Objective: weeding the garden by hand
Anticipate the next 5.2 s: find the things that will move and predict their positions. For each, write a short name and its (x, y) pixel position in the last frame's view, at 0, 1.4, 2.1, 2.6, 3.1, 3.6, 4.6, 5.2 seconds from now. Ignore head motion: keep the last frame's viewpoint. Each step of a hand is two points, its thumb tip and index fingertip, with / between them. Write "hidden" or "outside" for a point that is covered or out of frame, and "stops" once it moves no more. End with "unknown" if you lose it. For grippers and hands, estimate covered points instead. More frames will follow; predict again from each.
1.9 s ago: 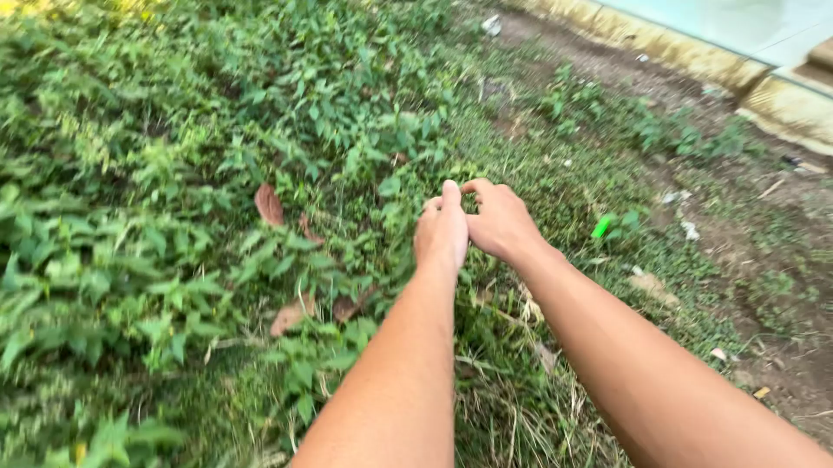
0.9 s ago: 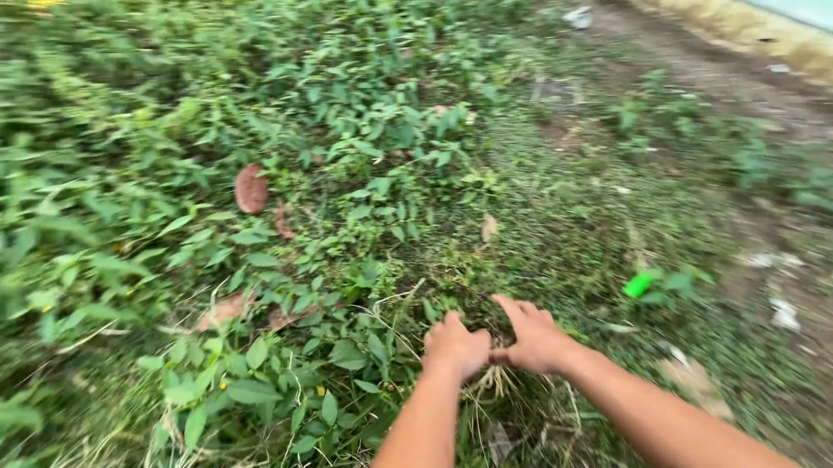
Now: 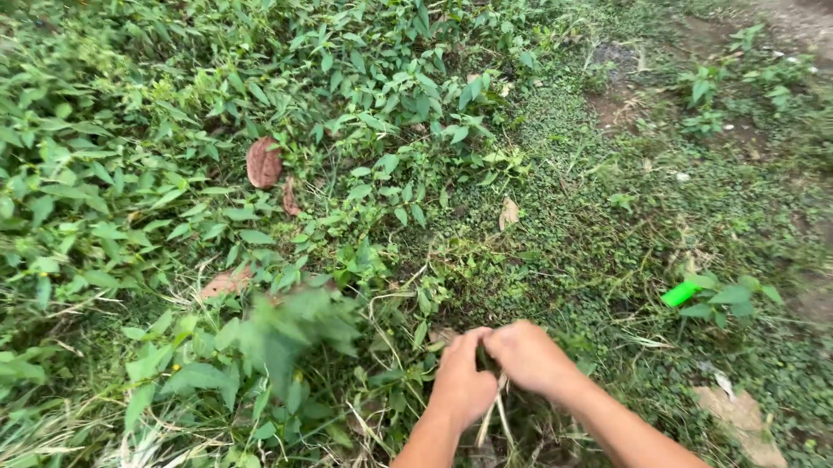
pale dry grass tuft: (496, 396) (540, 328) (542, 394) (558, 380) (578, 364) (601, 344) (543, 405) (543, 405)
left hand: (491, 369)/(490, 334) (568, 422)/(548, 394) (509, 335)/(526, 373) (539, 312)/(553, 340) (568, 302)/(582, 343) (519, 298)/(492, 276) (425, 250)/(423, 269) (445, 256)/(385, 241)
right hand: (490, 341)/(498, 362) (542, 342)/(563, 371) (561, 364)/(541, 354) (550, 398)/(533, 380) (578, 356)/(573, 380) (538, 282)/(572, 249) (460, 301)/(480, 245) (446, 264)/(472, 210)

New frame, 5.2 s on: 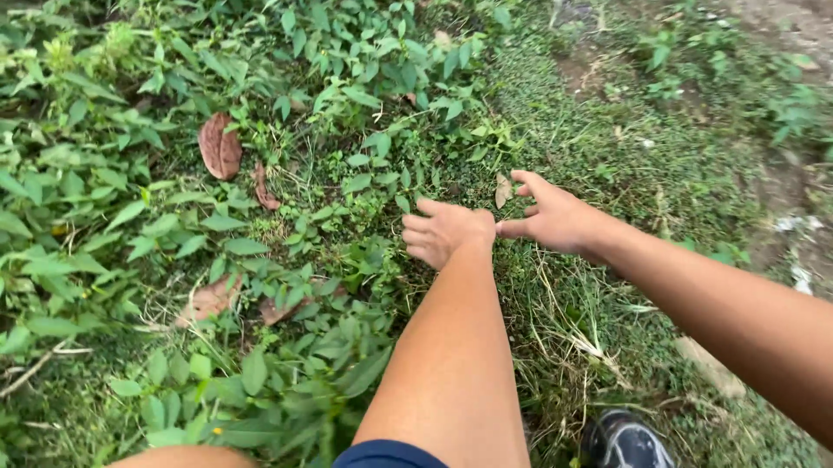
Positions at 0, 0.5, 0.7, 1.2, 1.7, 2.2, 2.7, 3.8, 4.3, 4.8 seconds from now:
handful of thin green weeds: hidden hidden hidden (431, 213) (379, 254) (380, 225) (471, 76) hidden hidden hidden
left hand: (484, 222)/(417, 210) (459, 221)/(458, 235) (467, 214)/(469, 230) (440, 246)/(410, 241) (392, 274)/(361, 284) (374, 231)/(373, 232) (408, 204)/(402, 215) (363, 60)/(314, 114) (298, 157)/(295, 190) (297, 176)/(301, 205)
right hand: (496, 229)/(511, 173) (501, 253)/(499, 204) (508, 251)/(504, 202) (433, 276)/(417, 218) (397, 289)/(395, 276) (399, 233)/(390, 248) outside/(461, 3) (371, 93)/(398, 100) (359, 326)/(307, 259) (343, 264)/(345, 277)

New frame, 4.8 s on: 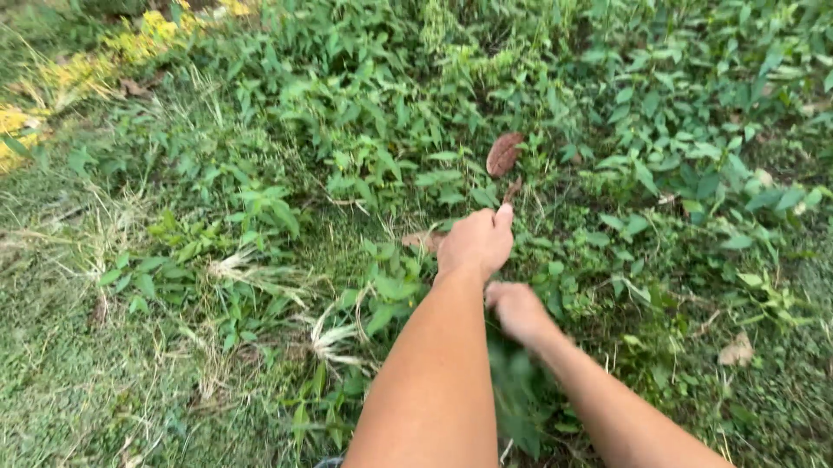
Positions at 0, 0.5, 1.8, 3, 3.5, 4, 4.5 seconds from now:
tall small-leaved weed: (518, 364) (520, 297) (523, 251) (535, 250) (516, 269) (517, 240) (493, 254)
left hand: (505, 208)/(494, 229) (468, 254)/(469, 252) (491, 261)/(493, 272) (483, 218)/(495, 235) (499, 292)/(496, 300) (492, 282)/(482, 296) (484, 293)/(499, 307)
right hand: (496, 289)/(492, 300) (529, 267)/(514, 266) (506, 288)/(494, 294) (488, 289)/(481, 303) (484, 337)/(483, 332) (495, 288)/(483, 303) (486, 301)/(481, 319)

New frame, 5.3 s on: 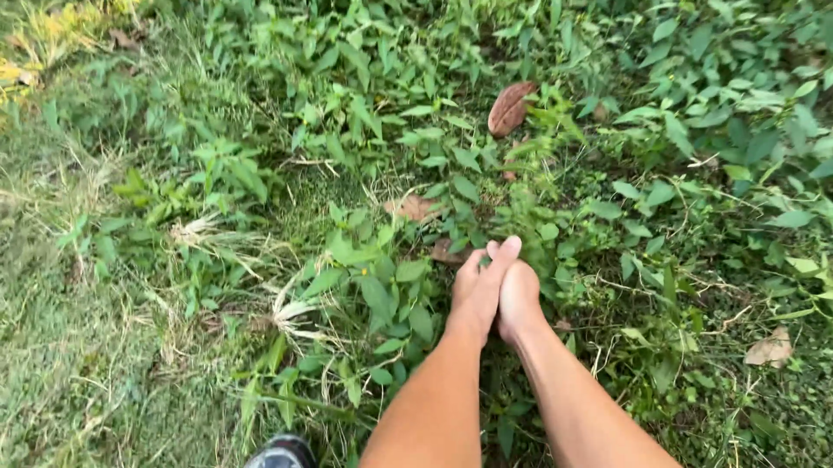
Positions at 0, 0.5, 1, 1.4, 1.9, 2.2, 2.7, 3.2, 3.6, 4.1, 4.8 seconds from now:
tall small-leaved weed: (527, 208) (451, 226) (449, 228) (473, 211) (534, 205) (545, 212) (549, 234) (496, 207) (521, 196) (519, 233) (583, 195)
left hand: (513, 246)/(501, 255) (459, 262)/(468, 273) (459, 260)/(468, 285) (475, 255)/(477, 280) (492, 256)/(491, 259) (503, 280)/(505, 292) (494, 294)/(501, 314) (473, 266)/(480, 294) (496, 257)/(501, 262) (482, 285)/(484, 307) (520, 267)/(517, 274)
right hand: (497, 251)/(485, 259) (437, 264)/(436, 277) (441, 269)/(439, 281) (454, 264)/(450, 275) (509, 248)/(488, 264) (511, 250)/(501, 271) (501, 263)/(504, 280) (465, 250)/(468, 272) (491, 222)/(491, 252) (484, 259)/(485, 278) (533, 211)/(525, 237)

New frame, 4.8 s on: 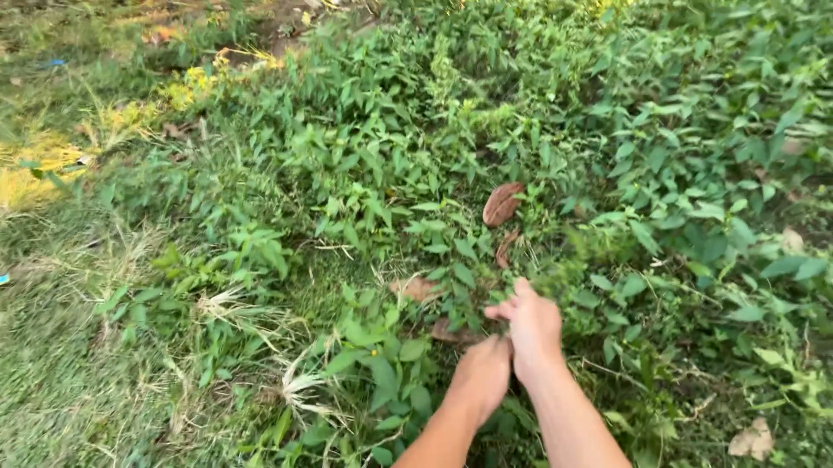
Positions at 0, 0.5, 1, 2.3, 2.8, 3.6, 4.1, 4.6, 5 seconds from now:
tall small-leaved weed: (566, 266) (604, 289) hidden hidden hidden hidden hidden hidden hidden
bunch of straw-white grass and leaves: (299, 389) (299, 389) (299, 389) (299, 389) (299, 389) (351, 293) (326, 102) (303, 257) (303, 257)
left hand: (509, 330)/(509, 338) (562, 352)/(541, 353) (419, 280)/(411, 276) (345, 333)/(346, 342) (404, 329)/(403, 342) (389, 279)/(412, 296) (311, 128)/(354, 140) (335, 301)/(314, 292) (348, 333)/(333, 307)
right hand: (522, 279)/(515, 302) (582, 295)/(582, 309) (387, 382)/(409, 328) (391, 315)/(387, 329) (431, 352)/(433, 378) (417, 313)/(411, 319) (351, 144)/(345, 158) (368, 343)/(399, 294) (348, 243)/(353, 272)

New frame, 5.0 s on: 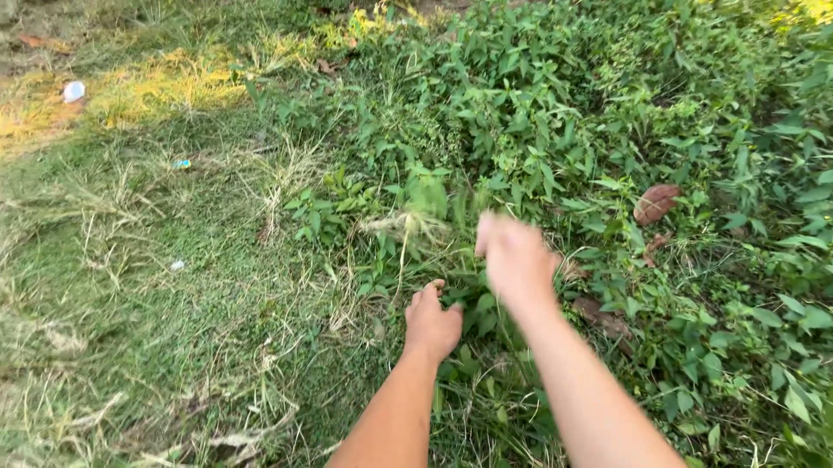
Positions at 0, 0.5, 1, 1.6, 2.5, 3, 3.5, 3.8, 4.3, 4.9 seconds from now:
left hand: (457, 312)/(438, 284) (466, 259)/(454, 271) (652, 160)/(629, 182) (793, 172)/(756, 195) outside outside outside outside outside outside
right hand: (491, 221)/(485, 252) (491, 283)/(515, 248) (679, 180)/(685, 172) (781, 203)/(807, 193) outside outside outside outside outside outside

